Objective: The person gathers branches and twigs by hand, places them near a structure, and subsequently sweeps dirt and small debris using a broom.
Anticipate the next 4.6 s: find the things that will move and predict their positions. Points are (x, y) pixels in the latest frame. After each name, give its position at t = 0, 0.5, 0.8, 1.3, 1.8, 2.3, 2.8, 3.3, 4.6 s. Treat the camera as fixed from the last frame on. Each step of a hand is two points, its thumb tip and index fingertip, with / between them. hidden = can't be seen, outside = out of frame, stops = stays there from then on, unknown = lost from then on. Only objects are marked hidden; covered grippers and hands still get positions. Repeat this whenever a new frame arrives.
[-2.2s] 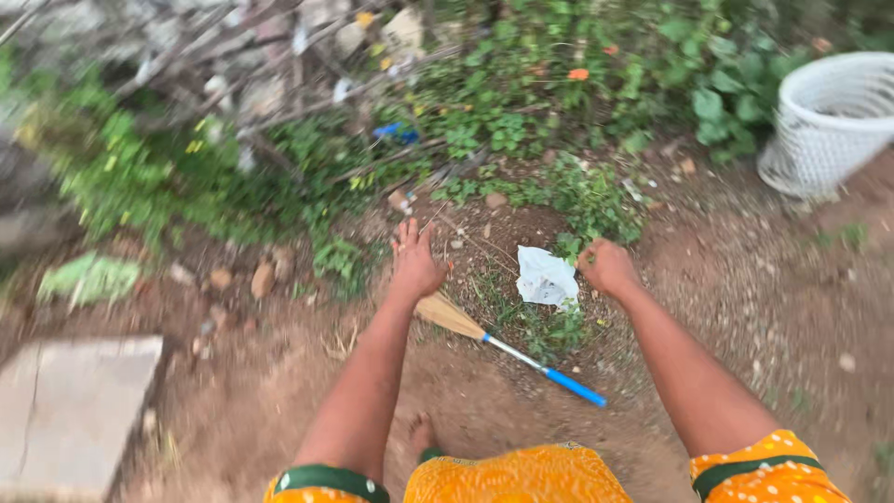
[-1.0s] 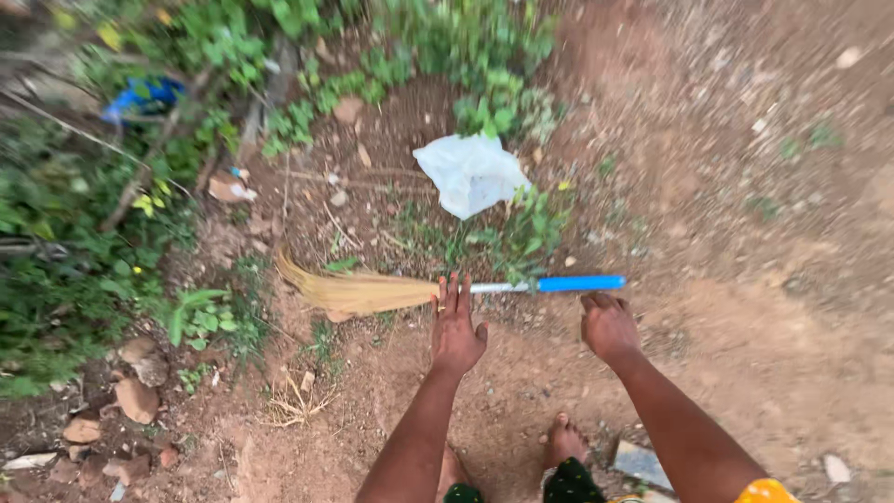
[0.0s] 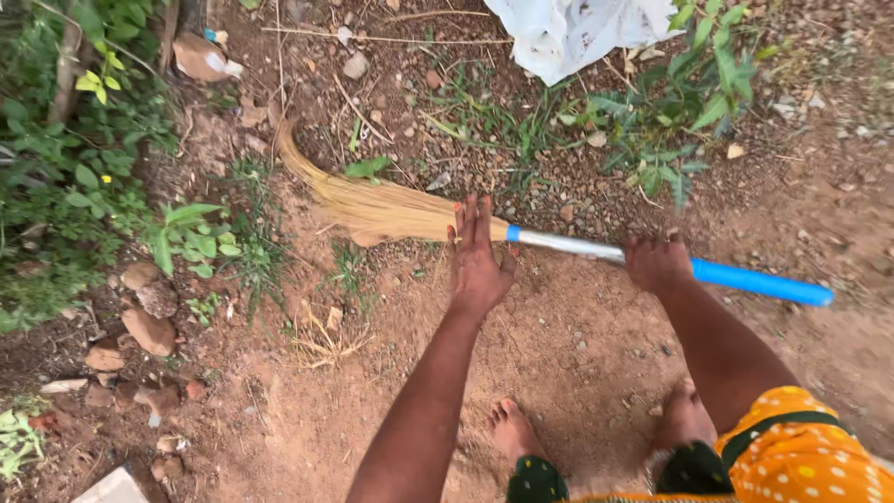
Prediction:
grass broom with blue handle: (524, 236) (585, 260) outside outside outside (509, 302) (471, 371) outside outside
white plastic bag: (580, 28) (580, 28) (580, 28) (580, 28) outside outside stops
left hand: (509, 257)/(481, 196) (528, 329)/(465, 226) (639, 435)/(436, 133) unknown
right hand: (630, 253)/(637, 240) (796, 362)/(806, 314) outside outside outside outside/(711, 418) outside/(661, 458) outside outside

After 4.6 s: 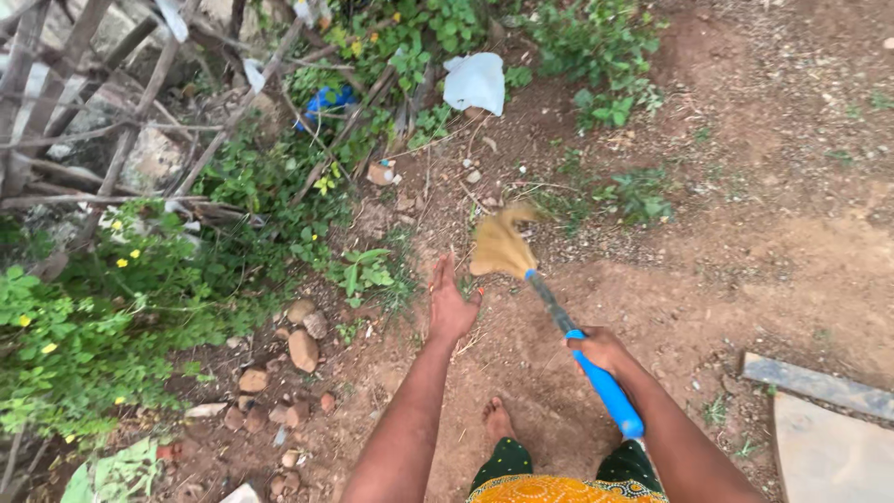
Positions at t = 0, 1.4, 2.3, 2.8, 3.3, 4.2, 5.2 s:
grass broom with blue handle: (534, 279) (700, 125) (625, 163) (584, 196) (444, 232) (495, 272) (569, 165)
left hand: (480, 294)/(446, 250) (554, 186)/(519, 147) (525, 186)/(484, 157) (494, 211)/(451, 183) (434, 266)/(390, 242) (443, 263)/(403, 239) (493, 204)/(451, 176)
right hand: (567, 346)/(575, 354) (722, 230)/(732, 219) (638, 230)/(642, 229) (582, 249)/(586, 251) (491, 299)/(492, 287) (545, 309)/(551, 306) (619, 221)/(622, 223)

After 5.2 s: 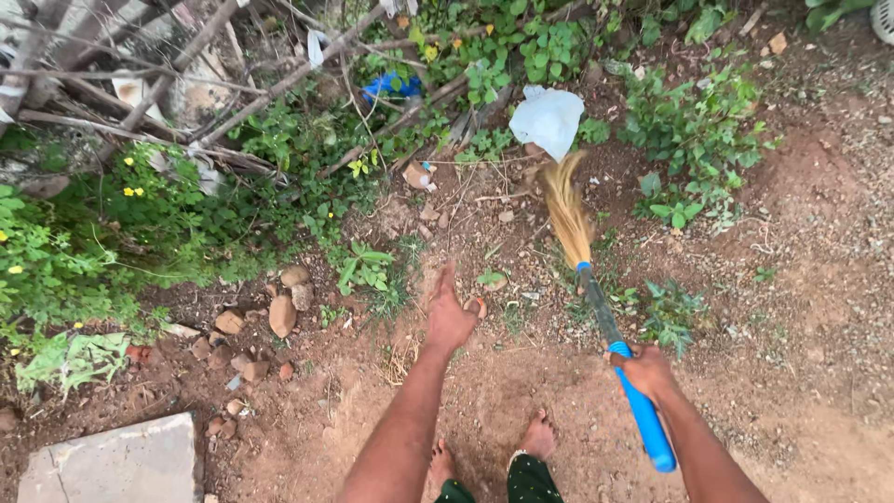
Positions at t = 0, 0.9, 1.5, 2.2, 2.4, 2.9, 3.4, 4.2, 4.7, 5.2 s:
grass broom with blue handle: (585, 274) (424, 266) (470, 263) (533, 260) (544, 281) (578, 276) (619, 213) (653, 189) (638, 191) (638, 191)
left hand: (476, 302)/(446, 254) (422, 270)/(393, 235) (397, 269)/(371, 228) (437, 258)/(413, 216) (452, 253)/(434, 205) (478, 249)/(464, 194) (525, 214)/(515, 162) (539, 177)/(528, 143) (491, 187)/(478, 159) (486, 191)/(473, 168)
right hand: (611, 358)/(614, 358) (444, 329)/(449, 329) (473, 340)/(480, 340) (550, 341)/(557, 336) (547, 345)/(560, 340) (606, 365)/(613, 366) (662, 348)/(687, 315) (685, 227)/(693, 212) (581, 198)/(587, 182) (554, 183)/(556, 171)

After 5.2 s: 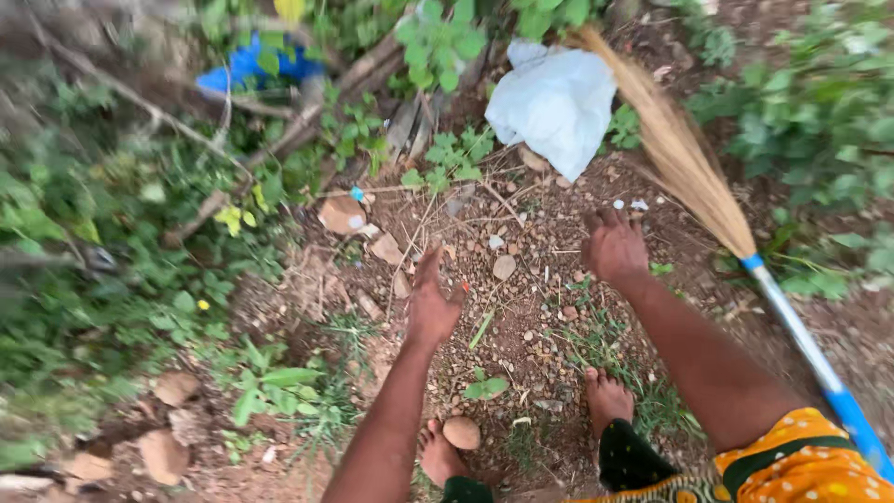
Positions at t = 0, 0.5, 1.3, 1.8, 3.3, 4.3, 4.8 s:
bunch of dry twigs: (482, 203) (482, 203) (482, 203) (482, 203) (447, 253) (448, 244) (457, 226)
left hand: (462, 286)/(433, 240) (444, 235)/(420, 206) (426, 254)/(416, 214) (425, 255)/(423, 215) (406, 254)/(412, 245) (402, 260)/(407, 253) (403, 250)/(417, 225)
right hand: (586, 244)/(587, 217) (557, 190)/(559, 166) (509, 244)/(506, 206) (505, 206)/(501, 152) (470, 253)/(453, 240) (474, 250)/(475, 236) (484, 233)/(495, 228)

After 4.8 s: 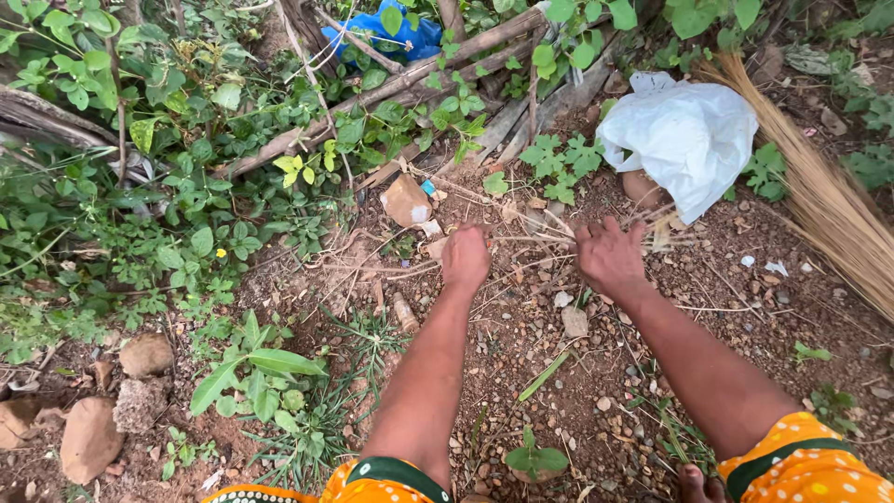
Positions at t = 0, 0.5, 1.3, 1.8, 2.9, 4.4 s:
bunch of dry twigs: (538, 235) (551, 229) (553, 222) (491, 245) (442, 239) (428, 244)
left hand: (466, 248)/(489, 225) (473, 242)/(474, 217) (498, 200)/(516, 229) (505, 243)/(492, 245) (452, 256)/(419, 229) (418, 242)/(412, 235)
right hand: (575, 243)/(586, 244) (580, 240)/(589, 245) (547, 220)/(549, 233) (593, 221)/(582, 213) (541, 281)/(537, 279) (477, 287)/(480, 256)

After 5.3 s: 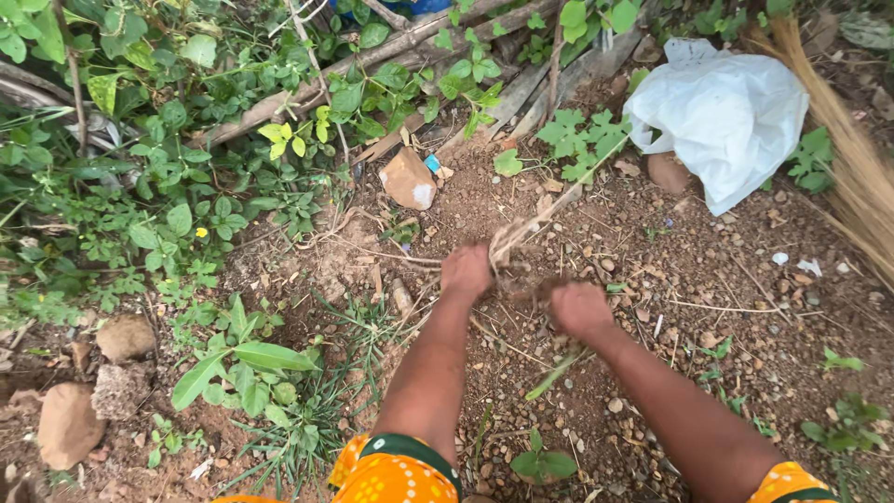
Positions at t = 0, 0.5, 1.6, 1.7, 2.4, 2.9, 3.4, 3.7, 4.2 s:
bunch of dry twigs: (496, 251) (477, 224) (482, 224) (474, 208) (452, 240) (460, 255) (495, 266) (498, 262) (505, 255)
left hand: (469, 272)/(483, 250) (470, 239)/(468, 205) (478, 217)/(476, 202) (472, 206)/(472, 192) (445, 232)/(441, 219) (451, 252)/(454, 239) (489, 270)/(491, 242) (491, 261)/(492, 254) (497, 259)/(493, 271)
right hand: (570, 302)/(545, 294) (556, 232)/(540, 216) (577, 281)/(570, 263) (559, 281)/(550, 266) (491, 297)/(474, 278) (569, 290)/(566, 278) (572, 308)/(556, 285) (630, 269)/(637, 252) (688, 196)/(698, 187)

